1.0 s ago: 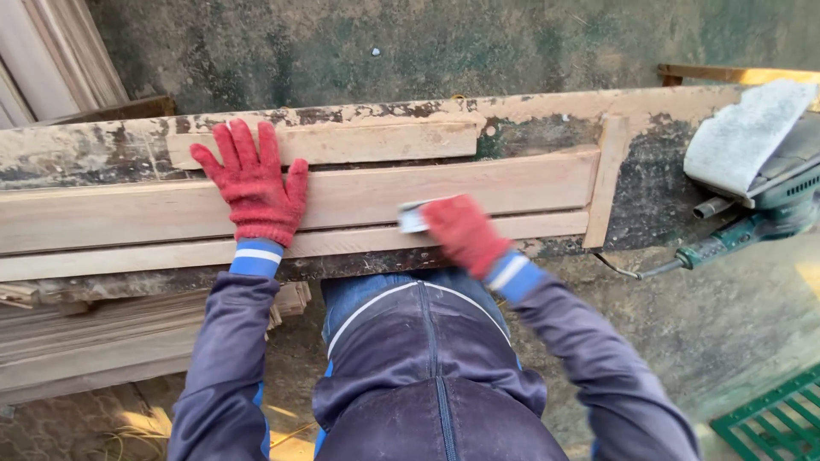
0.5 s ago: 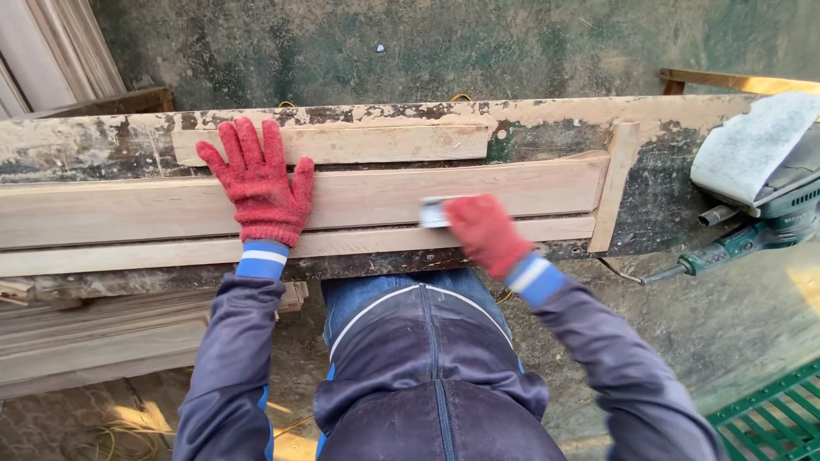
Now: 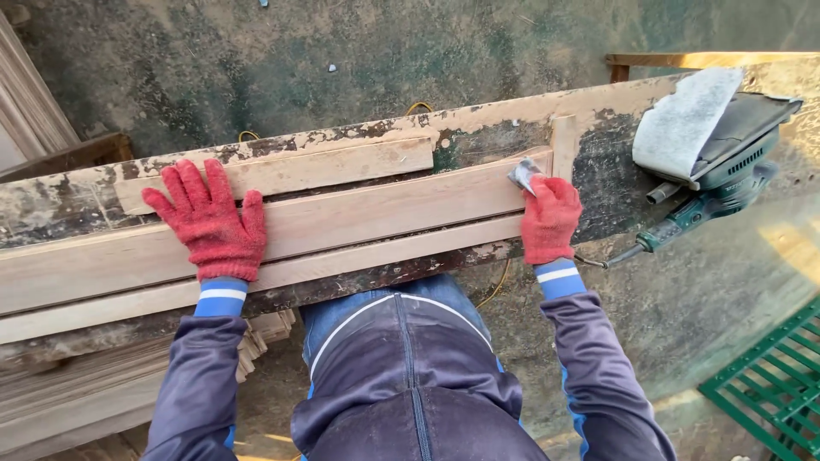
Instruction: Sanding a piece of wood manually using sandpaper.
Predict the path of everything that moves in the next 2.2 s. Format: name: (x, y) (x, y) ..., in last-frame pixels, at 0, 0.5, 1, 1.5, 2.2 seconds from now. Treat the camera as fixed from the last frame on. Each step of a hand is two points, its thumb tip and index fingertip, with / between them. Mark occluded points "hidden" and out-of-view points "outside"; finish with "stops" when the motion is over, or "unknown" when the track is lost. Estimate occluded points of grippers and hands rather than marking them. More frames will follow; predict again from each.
folded piece of sandpaper: (525, 174) (533, 150) (595, 157) (634, 186) hidden
long wide wooden plank: (272, 230) (268, 229) (270, 235) (251, 245) (280, 224)
left hand: (259, 190)/(210, 155) (262, 194)/(218, 162) (313, 212)/(279, 174) (343, 220)/(305, 201) (303, 323)/(308, 341)
right hand: (520, 185)/(519, 180) (516, 164)/(523, 160) (572, 173)/(584, 167) (484, 197)/(504, 151) (583, 215)/(593, 215)

